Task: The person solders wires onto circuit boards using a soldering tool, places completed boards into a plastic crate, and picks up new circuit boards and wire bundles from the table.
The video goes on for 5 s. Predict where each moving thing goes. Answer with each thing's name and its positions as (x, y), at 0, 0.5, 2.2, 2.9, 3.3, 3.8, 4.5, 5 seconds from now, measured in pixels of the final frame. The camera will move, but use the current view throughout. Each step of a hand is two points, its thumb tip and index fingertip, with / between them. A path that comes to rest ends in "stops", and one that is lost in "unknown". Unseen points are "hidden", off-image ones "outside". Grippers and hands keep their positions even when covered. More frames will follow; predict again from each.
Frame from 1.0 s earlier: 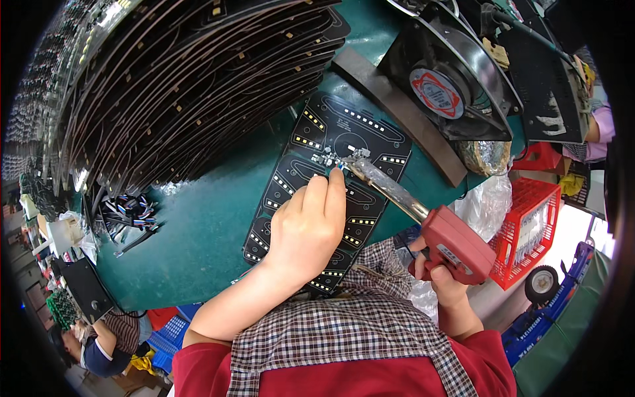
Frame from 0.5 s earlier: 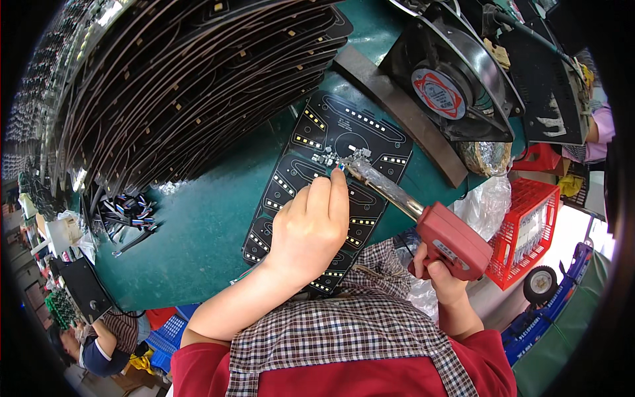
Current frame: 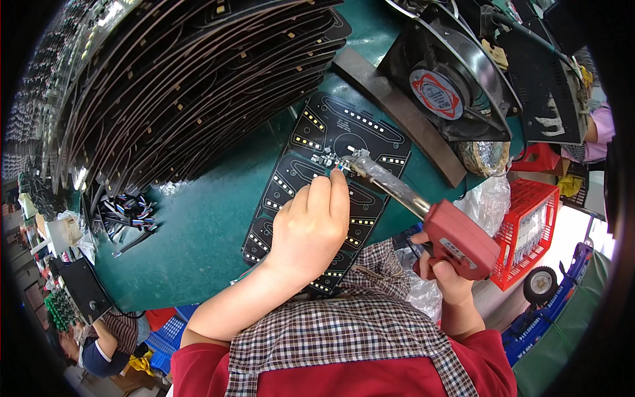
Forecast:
right hand: (428, 270)/(428, 218) (425, 269)/(421, 235) (417, 273)/(421, 233) (432, 275)/(425, 233) (422, 270)/(422, 234) (430, 274)/(427, 230) (429, 278)/(426, 230) (417, 274)/(424, 223)

